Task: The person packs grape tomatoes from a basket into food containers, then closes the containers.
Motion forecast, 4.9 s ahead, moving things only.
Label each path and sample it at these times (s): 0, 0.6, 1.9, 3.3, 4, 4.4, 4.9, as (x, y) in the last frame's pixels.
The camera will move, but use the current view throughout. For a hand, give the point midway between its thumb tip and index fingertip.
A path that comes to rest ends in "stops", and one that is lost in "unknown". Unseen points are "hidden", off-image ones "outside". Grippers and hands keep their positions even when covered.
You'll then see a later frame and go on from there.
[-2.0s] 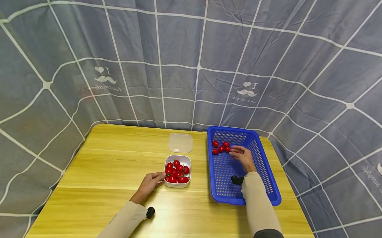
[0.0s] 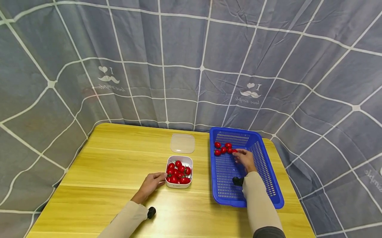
red grape tomato: (234, 151) (228, 153) (203, 157) (187, 170) stops
right hand: (233, 152) (226, 154) (200, 158) (186, 172) (191, 162) (201, 151) (213, 145)

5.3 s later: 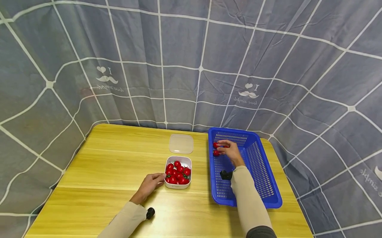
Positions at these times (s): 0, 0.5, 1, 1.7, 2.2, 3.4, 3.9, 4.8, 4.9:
red grape tomato: (216, 153) (216, 153) (216, 154) (216, 155) (217, 152) (206, 149) (193, 155) (186, 161) (185, 161)
right hand: (216, 146) (215, 154) (213, 157) (215, 156) (216, 153) (205, 150) (191, 157) (184, 164) (184, 163)

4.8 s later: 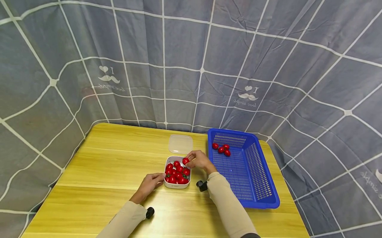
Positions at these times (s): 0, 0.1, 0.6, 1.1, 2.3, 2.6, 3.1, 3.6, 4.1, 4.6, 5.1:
red grape tomato: (227, 153) (227, 153) (227, 153) (227, 153) (227, 152) (227, 152) (226, 153) (224, 153) (222, 148) (218, 146) (213, 148)
right hand: (184, 163) (184, 163) (189, 159) (201, 151) (224, 151) (226, 151) (223, 154) (221, 153) (218, 148) (216, 146) (210, 148)

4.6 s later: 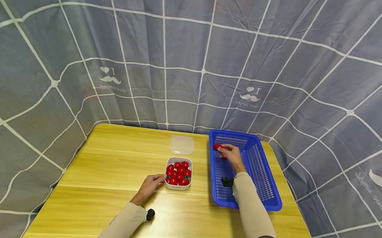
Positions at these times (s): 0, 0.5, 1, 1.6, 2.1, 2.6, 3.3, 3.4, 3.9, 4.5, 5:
red grape tomato: (219, 147) (214, 149) (200, 154) (189, 162) (182, 171) (177, 175) stops
right hand: (218, 148) (211, 149) (198, 155) (186, 164) (179, 172) (175, 177) (179, 171) (182, 168) (203, 152) (220, 147) (222, 153)

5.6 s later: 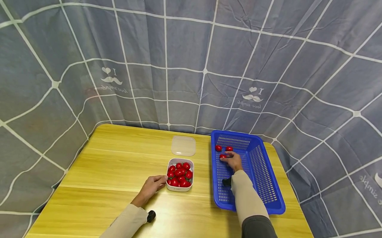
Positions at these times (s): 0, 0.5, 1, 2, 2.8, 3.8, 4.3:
red grape tomato: (223, 157) (222, 154) (222, 149) (209, 152) (189, 157) (174, 166) (176, 167)
right hand: (221, 157) (220, 155) (220, 149) (206, 153) (186, 158) (175, 166) (180, 161)

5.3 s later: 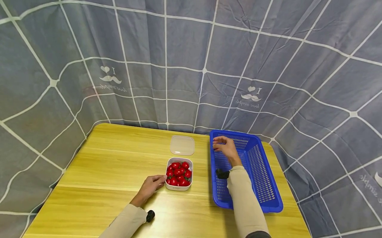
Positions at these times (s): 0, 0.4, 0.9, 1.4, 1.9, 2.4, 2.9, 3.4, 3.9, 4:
red grape tomato: (217, 147) (217, 147) (217, 147) (217, 149) (216, 150) (217, 147) (218, 143) (212, 146) (200, 153) (197, 155)
right hand: (212, 143) (218, 145) (218, 148) (213, 150) (213, 152) (214, 147) (215, 143) (208, 147) (196, 154) (193, 155)

